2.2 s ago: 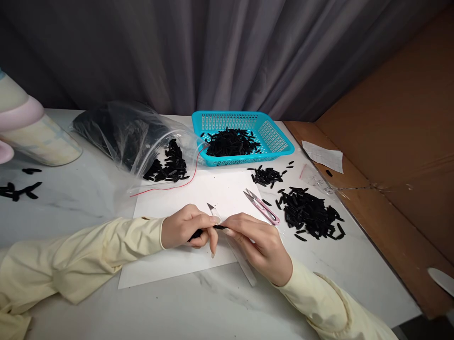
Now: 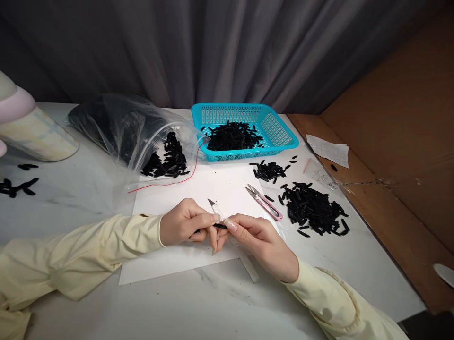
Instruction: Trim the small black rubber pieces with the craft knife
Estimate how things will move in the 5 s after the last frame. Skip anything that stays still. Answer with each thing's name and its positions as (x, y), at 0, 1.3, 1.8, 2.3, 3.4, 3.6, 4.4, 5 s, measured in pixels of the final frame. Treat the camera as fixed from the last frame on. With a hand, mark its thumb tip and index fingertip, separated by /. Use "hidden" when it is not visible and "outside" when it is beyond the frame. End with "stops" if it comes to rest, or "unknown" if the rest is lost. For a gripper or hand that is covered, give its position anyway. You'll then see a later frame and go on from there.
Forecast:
handful of black rubber pieces: (198, 230) (191, 203) (186, 206) (187, 204) (202, 204) (201, 208) (200, 206) (204, 210)
left hand: (219, 216)/(216, 252) (206, 169)/(202, 190) (208, 172)/(196, 187) (206, 173)/(202, 181) (224, 200)/(211, 216) (223, 202)/(213, 217) (221, 199)/(208, 219) (220, 185)/(209, 216)
right hand: (227, 222)/(214, 240) (190, 207)/(188, 205) (195, 200)/(186, 206) (196, 195)/(193, 204) (231, 197)/(229, 205) (231, 198)/(229, 205) (228, 209)/(220, 212) (231, 206)/(229, 200)

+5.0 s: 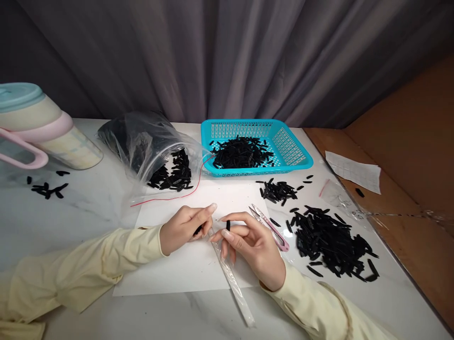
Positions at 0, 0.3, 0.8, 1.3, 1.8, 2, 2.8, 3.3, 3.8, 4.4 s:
handful of black rubber pieces: (198, 230) (201, 247) (197, 244) (196, 244) (197, 243) (196, 243) (197, 243) (197, 243) (198, 245) (196, 238)
small black rubber piece: (228, 226) (231, 234) (216, 234) (215, 235) (215, 235) (215, 234) (216, 236) (217, 234) (221, 232) (221, 234)
left hand: (217, 206)/(203, 236) (224, 220)/(206, 256) (220, 217)/(199, 254) (219, 217)/(196, 252) (218, 218)/(197, 255) (218, 217)/(197, 256) (219, 221)/(199, 253) (218, 217)/(203, 252) (219, 223)/(206, 248) (219, 225)/(206, 248)
right hand: (224, 231)/(225, 223) (221, 235)/(238, 240) (219, 240)/(214, 229) (221, 239)/(211, 229) (224, 241)/(210, 229) (224, 240)/(210, 232) (222, 241)/(211, 235) (225, 238)/(217, 236) stops

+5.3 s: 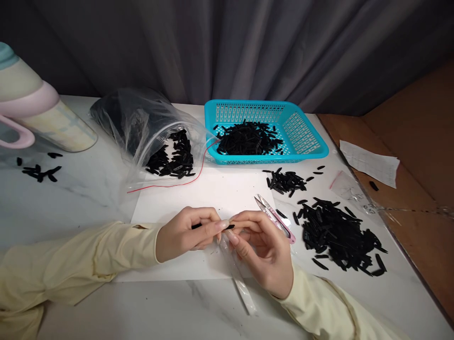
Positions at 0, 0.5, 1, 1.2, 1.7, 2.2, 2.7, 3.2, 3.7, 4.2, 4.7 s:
handful of black rubber pieces: (196, 227) (196, 226) (196, 226) (196, 226) (195, 226) (195, 226) (190, 222) (189, 228) (191, 209) (188, 209) (187, 209)
small black rubber piece: (229, 227) (228, 228) (230, 229) (229, 229) (228, 228) (229, 229) (275, 119) hidden hidden hidden hidden
small black rubber piece: hidden hidden hidden hidden hidden hidden hidden hidden (192, 196) (210, 209) (171, 250)
left hand: (226, 222)/(216, 239) (225, 220)/(215, 240) (227, 223)/(217, 239) (226, 222)/(217, 238) (222, 220)/(217, 236) (223, 220)/(220, 235) (216, 192)/(219, 219) (214, 187)/(212, 224) (210, 181)/(208, 196) (205, 185)/(196, 192) (208, 183)/(188, 196)
right hand: (230, 234)/(232, 225) (231, 235)/(233, 227) (233, 233)/(233, 227) (233, 234)/(233, 226) (232, 234)/(234, 225) (231, 234)/(233, 227) (279, 132)/(277, 123) (202, 219)/(190, 222) (206, 197)/(193, 198) (217, 216)/(212, 212) (171, 248)/(174, 244)

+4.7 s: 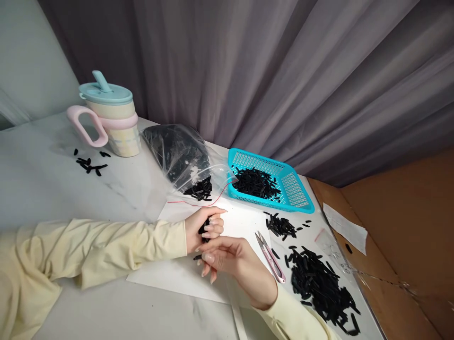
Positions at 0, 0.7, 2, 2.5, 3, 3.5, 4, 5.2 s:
handful of black rubber pieces: (204, 228) (201, 232) (213, 267) hidden hidden hidden hidden (213, 259)
small black rubber piece: (198, 257) (201, 267) (238, 257) (238, 260) (233, 270) (235, 269) (237, 265) (237, 258)
left hand: (224, 210)/(209, 217) (223, 216)/(205, 221) (238, 253)/(226, 268) (236, 253)/(222, 268) (236, 264)/(219, 277) (236, 261)/(222, 275) (235, 254)/(221, 269) (235, 249)/(221, 264)
right hand: (202, 254)/(197, 254) (207, 257)/(202, 266) (244, 253)/(241, 260) (243, 256)/(236, 263) (232, 267)/(234, 280) (235, 264)/(235, 274) (243, 252)/(239, 268) (243, 255)/(236, 275)

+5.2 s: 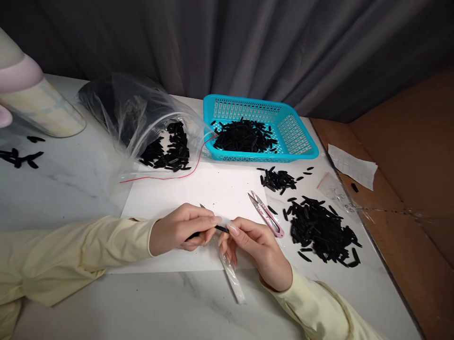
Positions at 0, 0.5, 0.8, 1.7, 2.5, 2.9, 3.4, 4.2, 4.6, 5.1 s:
handful of black rubber pieces: (192, 236) (192, 236) (192, 236) (193, 236) (193, 224) (194, 224) (193, 226) (198, 232) (194, 229) (192, 225)
left hand: (220, 218)/(203, 239) (220, 220)/(205, 240) (220, 220)/(209, 238) (220, 219)/(215, 234) (221, 221)/(218, 227) (220, 223)/(219, 229) (219, 227)/(221, 232) (225, 231)/(220, 236) (222, 232)/(218, 237) (224, 225)/(219, 235)
right hand: (229, 224)/(224, 245) (228, 226)/(224, 242) (231, 227)/(226, 238) (232, 227)/(226, 225) (229, 230)/(229, 224) (230, 234)/(231, 224) (234, 239)/(233, 227) (224, 233)/(230, 230) (242, 226)/(238, 230) (237, 231)/(235, 245)

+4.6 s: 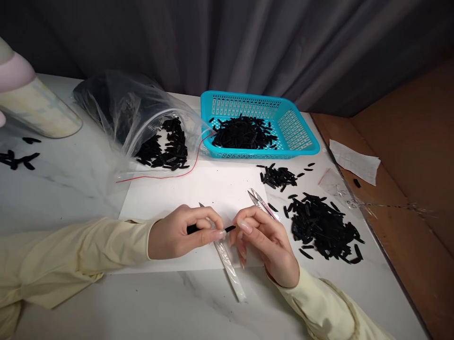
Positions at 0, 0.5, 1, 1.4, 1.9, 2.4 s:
left hand: (221, 231)/(218, 236) (223, 224)/(219, 234) (220, 223)/(219, 231) (220, 223)/(221, 229) (217, 220)/(222, 227) (219, 227)/(221, 227)
right hand: (241, 224)/(238, 229) (237, 230)/(234, 243) (238, 234)/(229, 241) (238, 234)/(225, 233) stops

